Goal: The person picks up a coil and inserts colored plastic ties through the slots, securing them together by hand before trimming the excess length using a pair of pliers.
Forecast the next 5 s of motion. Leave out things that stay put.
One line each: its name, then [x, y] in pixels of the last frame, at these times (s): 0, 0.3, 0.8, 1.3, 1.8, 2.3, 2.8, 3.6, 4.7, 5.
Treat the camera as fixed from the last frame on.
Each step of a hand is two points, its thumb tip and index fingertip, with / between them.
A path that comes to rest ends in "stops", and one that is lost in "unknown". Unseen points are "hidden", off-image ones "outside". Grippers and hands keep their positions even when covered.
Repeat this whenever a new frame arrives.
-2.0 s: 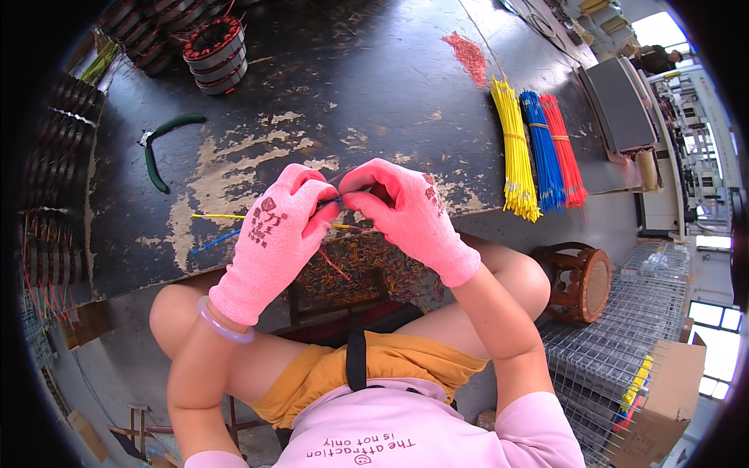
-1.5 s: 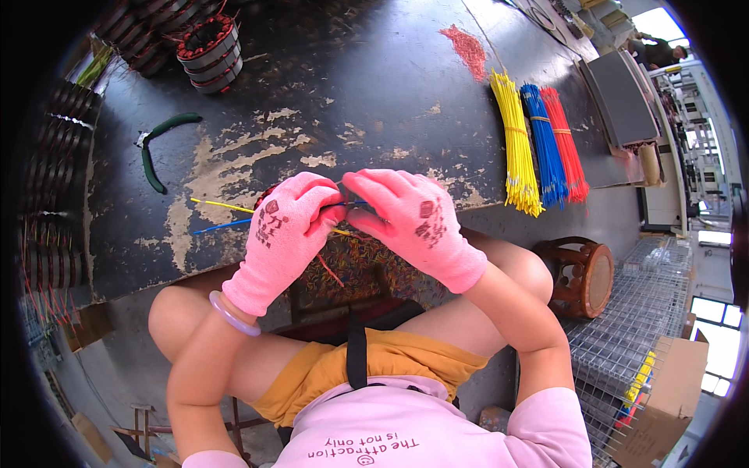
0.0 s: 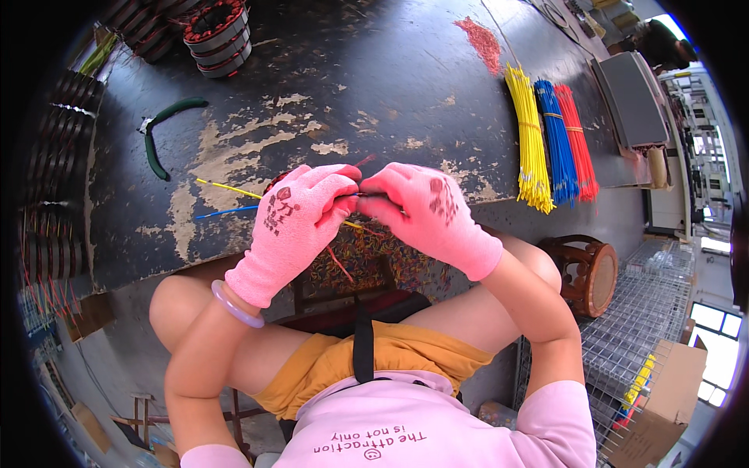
copper-wound stator coil: [281, 185] [281, 184] [282, 183] [281, 183] [278, 185] [320, 207] [310, 208] [358, 224] hidden hidden
blue wire tie: [243, 209] [244, 209] [247, 206] [246, 206] [245, 210] [229, 220] [242, 197] stops
red wire tie: hidden hidden hidden hidden hidden hidden [591, 194] [156, 206] [228, 205] [242, 205]
left hand: [346, 204]/[348, 190] [347, 205]/[345, 195] [350, 205]/[348, 193] [344, 206]/[350, 192] [345, 206]/[347, 190] [317, 190]/[332, 163] [303, 188]/[322, 164] [348, 184]/[380, 192] [325, 191]/[334, 176] [351, 199]/[347, 187]
right hand: [367, 201]/[369, 189] [408, 184]/[413, 194] [367, 195]/[357, 209] [368, 196]/[361, 205] [397, 197]/[410, 190] [351, 197]/[358, 196] [597, 184]/[595, 197] [452, 205]/[444, 196] [364, 182]/[359, 171] [366, 176]/[360, 170]

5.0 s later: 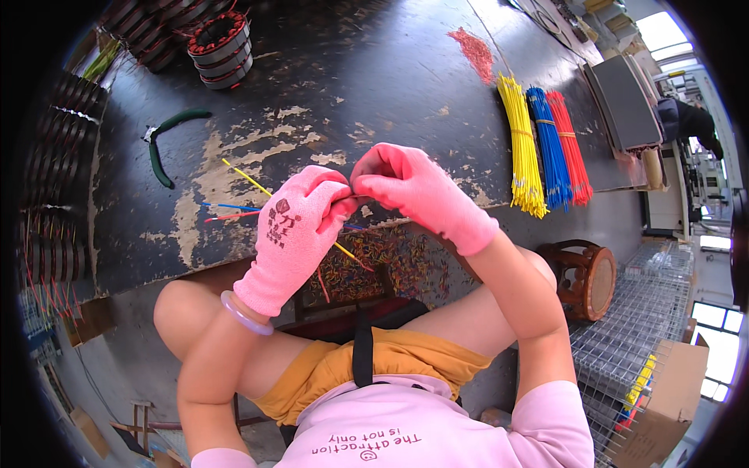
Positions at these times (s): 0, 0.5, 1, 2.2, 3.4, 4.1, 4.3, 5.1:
red wire tie: [243, 214] [242, 214] [244, 212] [245, 213] [240, 214] [241, 212] [241, 214] [293, 159]
left hand: [347, 208]/[343, 196] [343, 209]/[344, 198] [344, 208]/[345, 198] [345, 212]/[348, 202] [339, 213]/[341, 203] [342, 212]/[342, 204] [336, 213]/[338, 202] [315, 256]/[314, 176]
right hand: [361, 185]/[356, 180] [358, 211]/[358, 197] [353, 187]/[356, 204] [366, 203]/[358, 211] [363, 202]/[360, 221] [374, 210]/[379, 196] [392, 197]/[391, 182] [282, 125]/[314, 115]

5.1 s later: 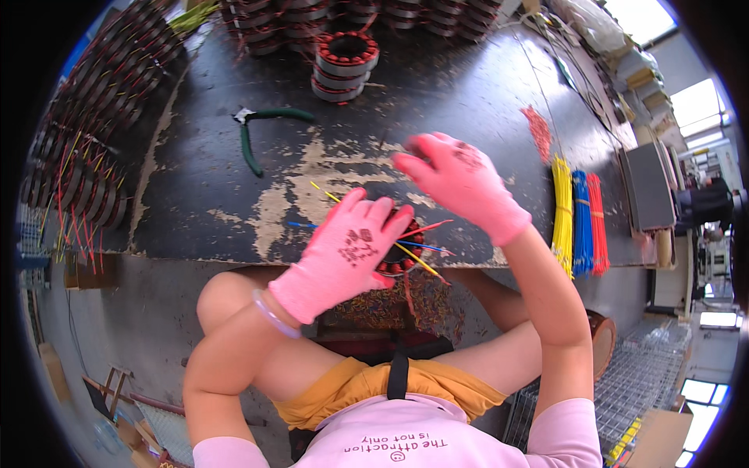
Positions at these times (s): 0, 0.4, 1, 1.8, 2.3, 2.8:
copper-wound stator coil: [400, 243] [398, 262] [373, 204] stops
green-handled cutting pliers: [254, 122] [250, 124] [480, 188] [456, 225] stops
left hand: [386, 279]/[407, 211] [404, 277]/[404, 219] [362, 238]/[378, 169] [349, 235]/[383, 166] unknown
right hand: [396, 159]/[416, 158] [246, 171]/[287, 132] [488, 211]/[452, 202] [455, 238]/[435, 253] [454, 234]/[434, 250] [457, 230]/[435, 247]

